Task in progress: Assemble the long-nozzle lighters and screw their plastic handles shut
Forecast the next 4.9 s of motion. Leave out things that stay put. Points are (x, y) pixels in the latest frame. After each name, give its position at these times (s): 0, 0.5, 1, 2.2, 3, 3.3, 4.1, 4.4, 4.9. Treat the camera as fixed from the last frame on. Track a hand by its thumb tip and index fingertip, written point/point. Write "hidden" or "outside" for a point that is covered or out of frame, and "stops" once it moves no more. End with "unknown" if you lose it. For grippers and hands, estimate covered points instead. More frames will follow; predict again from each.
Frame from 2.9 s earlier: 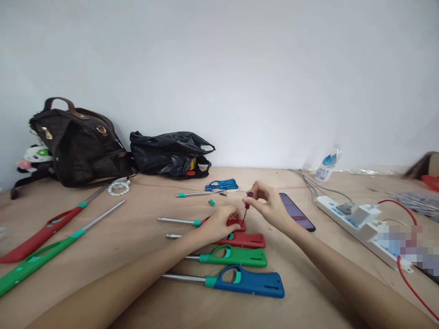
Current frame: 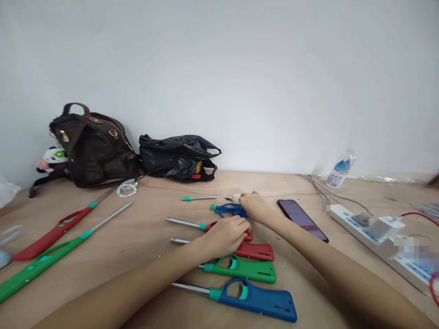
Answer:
blue plastic handle half: (231, 212) (235, 218) stops
metal lighter nozzle with igniter wires: (204, 197) (205, 197) (212, 197) (213, 193) (216, 209) stops
teal nozzle collar: (187, 198) (187, 198) (186, 198) (184, 197) (186, 207) (186, 208) (187, 208) (185, 212) (185, 214)
left hand: (244, 233)/(246, 238) (217, 196)/(220, 197) (212, 198)/(213, 200) (213, 192)/(215, 194) (215, 209)/(218, 212) (215, 208)/(218, 211) (215, 209)/(219, 214) (217, 212)/(220, 214) (215, 215)/(217, 218)
right hand: (246, 203)/(242, 207) (245, 198)/(243, 199) (237, 198)/(236, 196) (239, 195)/(238, 194) (245, 215)/(243, 218) (245, 213)/(242, 217) (246, 218)/(243, 220) stops

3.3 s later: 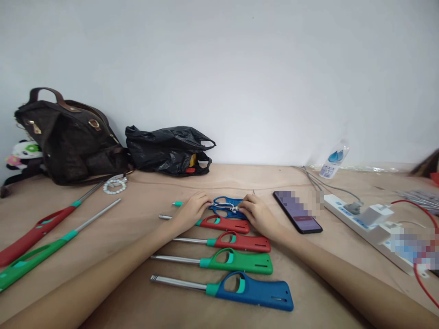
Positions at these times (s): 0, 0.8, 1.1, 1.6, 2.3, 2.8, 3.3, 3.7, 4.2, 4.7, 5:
metal lighter nozzle with igniter wires: (210, 205) (211, 207) (211, 207) (211, 207) (212, 207) (214, 208) (224, 209) stops
left hand: (210, 203)/(213, 206) (210, 204)/(215, 208) (212, 207)/(215, 208) (210, 210)/(212, 213) (207, 209)/(214, 215) (211, 210)/(215, 213) (221, 208)/(225, 207) stops

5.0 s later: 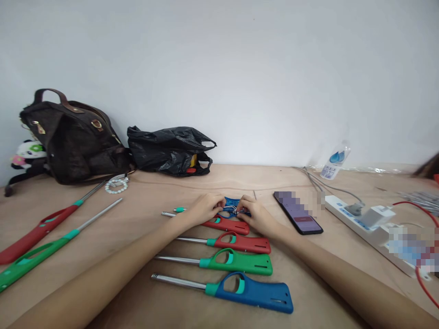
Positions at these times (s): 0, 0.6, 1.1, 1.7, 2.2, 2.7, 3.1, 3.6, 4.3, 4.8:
metal lighter nozzle with igniter wires: (225, 208) (224, 209) (215, 209) (203, 210) (202, 209) (187, 209) stops
small teal trigger piece: hidden hidden hidden (202, 202) (207, 193) (217, 204) (226, 213) stops
left hand: (219, 208)/(223, 209) (219, 207)/(222, 213) (215, 203)/(221, 207) (198, 203)/(203, 205) (210, 198)/(215, 196) (223, 212)/(227, 214) (225, 212)/(230, 213) stops

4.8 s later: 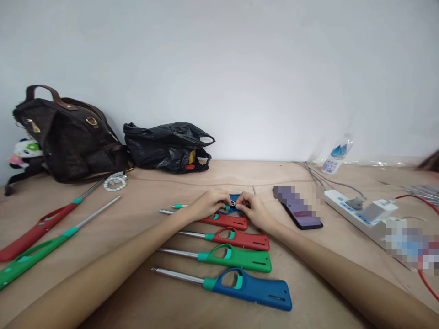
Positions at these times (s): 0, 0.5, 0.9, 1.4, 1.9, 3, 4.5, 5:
blue plastic handle half: (234, 196) (234, 196) (234, 196) (234, 196) (234, 196) (234, 196) (222, 194) (222, 193)
metal lighter nozzle with igniter wires: (187, 206) (186, 206) (184, 207) (178, 207) (183, 208) (183, 207) (204, 208) (204, 208)
left hand: (224, 205)/(230, 208) (223, 206)/(228, 211) (219, 208)/(230, 212) (216, 205)/(228, 205) (216, 211)/(230, 212) (215, 205)/(223, 203) (212, 199)/(222, 198) (213, 194)/(220, 195)
right hand: (237, 205)/(237, 208) (238, 209)/(238, 210) (238, 209)/(237, 215) (238, 209)/(236, 215) (238, 206)/(234, 206) (235, 208)/(231, 209) (238, 191)/(234, 191) (240, 191)/(232, 192)

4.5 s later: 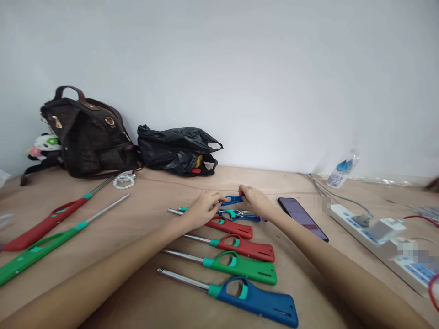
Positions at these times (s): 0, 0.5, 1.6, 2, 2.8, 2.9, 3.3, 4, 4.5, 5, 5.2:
blue plastic handle half: (233, 199) (233, 198) (239, 203) (238, 205) (237, 211) (237, 211) (236, 212) (234, 213) (234, 207) stops
metal lighter nozzle with igniter wires: (221, 211) (221, 211) (221, 211) (221, 211) (183, 208) (183, 207) (183, 208) (182, 209) (193, 203) stops
teal nozzle collar: (184, 209) hidden hidden hidden (183, 208) (183, 208) (183, 208) (183, 208) (185, 202) stops
left hand: (219, 203)/(229, 203) (220, 198)/(227, 200) (226, 197)/(223, 203) (223, 203)/(225, 200) (219, 212)/(224, 210) (219, 212)/(224, 210) (219, 211)/(221, 212) stops
right hand: (244, 198)/(240, 197) (246, 197)/(238, 198) (242, 211)/(239, 198) (243, 210)/(239, 203) (243, 220)/(240, 211) (244, 220)/(240, 212) (242, 215)/(238, 213) (242, 217)/(240, 210) (243, 214)/(244, 214) stops

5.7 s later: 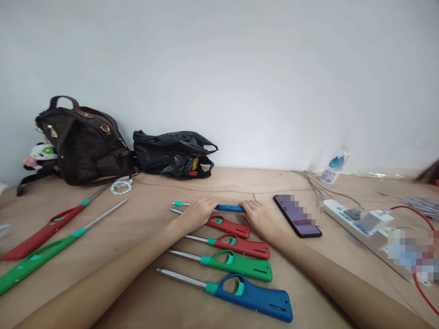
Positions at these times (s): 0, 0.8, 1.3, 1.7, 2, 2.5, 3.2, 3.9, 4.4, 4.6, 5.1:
blue plastic handle half: (232, 210) (237, 206) (242, 201) (242, 200) (243, 200) (241, 204) (239, 208) (235, 210) (235, 212) (236, 211) (236, 216)
blue plastic handle half: (232, 207) (237, 203) (242, 198) (242, 198) (243, 197) (241, 201) (239, 204) (235, 207) (235, 209) (236, 208) (236, 212)
metal lighter nozzle with igniter wires: (187, 205) (192, 197) (212, 189) (210, 191) (211, 190) (214, 197) (190, 199) (192, 197) (187, 197) (186, 201) (192, 204)
small teal trigger piece: hidden hidden (240, 201) hidden hidden hidden (239, 209) (237, 211) hidden hidden hidden
teal nozzle collar: (178, 204) (182, 196) (189, 191) (195, 187) (197, 187) (205, 195) (227, 206) hidden hidden hidden hidden
left hand: (216, 210)/(218, 210) (227, 208)/(226, 206) (213, 188)/(214, 183) (201, 194)/(200, 190) (197, 190)/(198, 188) (205, 200)/(200, 201) (222, 207)/(219, 211) (222, 212)/(221, 215) (213, 205)/(217, 207) (211, 207)/(218, 207) (226, 212)/(236, 209)
right hand: (240, 213)/(241, 213) (239, 208)/(242, 211) (245, 203)/(248, 207) (246, 202)/(250, 205) (247, 202)/(250, 204) (244, 206)/(248, 209) (243, 210)/(247, 212) (239, 214)/(240, 218) (245, 217)/(242, 212) (244, 215)/(242, 211) (277, 222)/(274, 226)

